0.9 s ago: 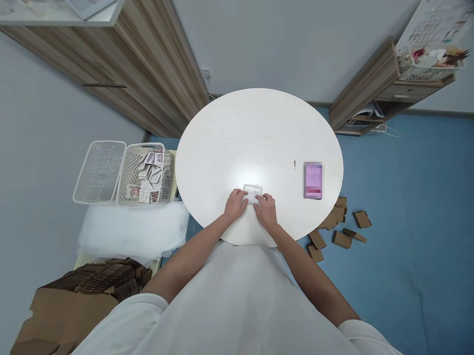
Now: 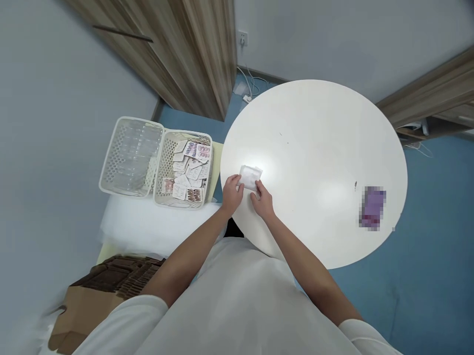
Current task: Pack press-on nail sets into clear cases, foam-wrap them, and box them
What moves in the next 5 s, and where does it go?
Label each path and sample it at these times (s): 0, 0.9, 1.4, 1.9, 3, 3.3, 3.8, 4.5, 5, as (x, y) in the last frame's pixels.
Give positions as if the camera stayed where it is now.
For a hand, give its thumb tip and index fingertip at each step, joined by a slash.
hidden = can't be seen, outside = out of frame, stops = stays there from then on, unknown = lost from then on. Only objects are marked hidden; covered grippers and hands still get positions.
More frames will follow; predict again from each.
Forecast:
foam-wrapped clear nail case: (250, 177) (238, 168) stops
flat brown cardboard box blank: (85, 314) (85, 314) (85, 314) (85, 314) (115, 309) (109, 315) (108, 318) (163, 283) (282, 221)
left hand: (242, 184)/(242, 177) (232, 182)/(225, 168) (230, 243)/(226, 227) (181, 302)/(170, 281) (151, 341)/(144, 325) (138, 345)/(151, 330) outside (139, 353)/(94, 354) (249, 254)/(248, 249)
right hand: (253, 194)/(256, 181) (251, 187)/(258, 170) (257, 227)/(253, 216) (207, 268)/(202, 260) (126, 325)/(128, 309) (119, 341)/(120, 321) (130, 353)/(136, 316) (199, 288)/(189, 264) (330, 255)/(324, 233)

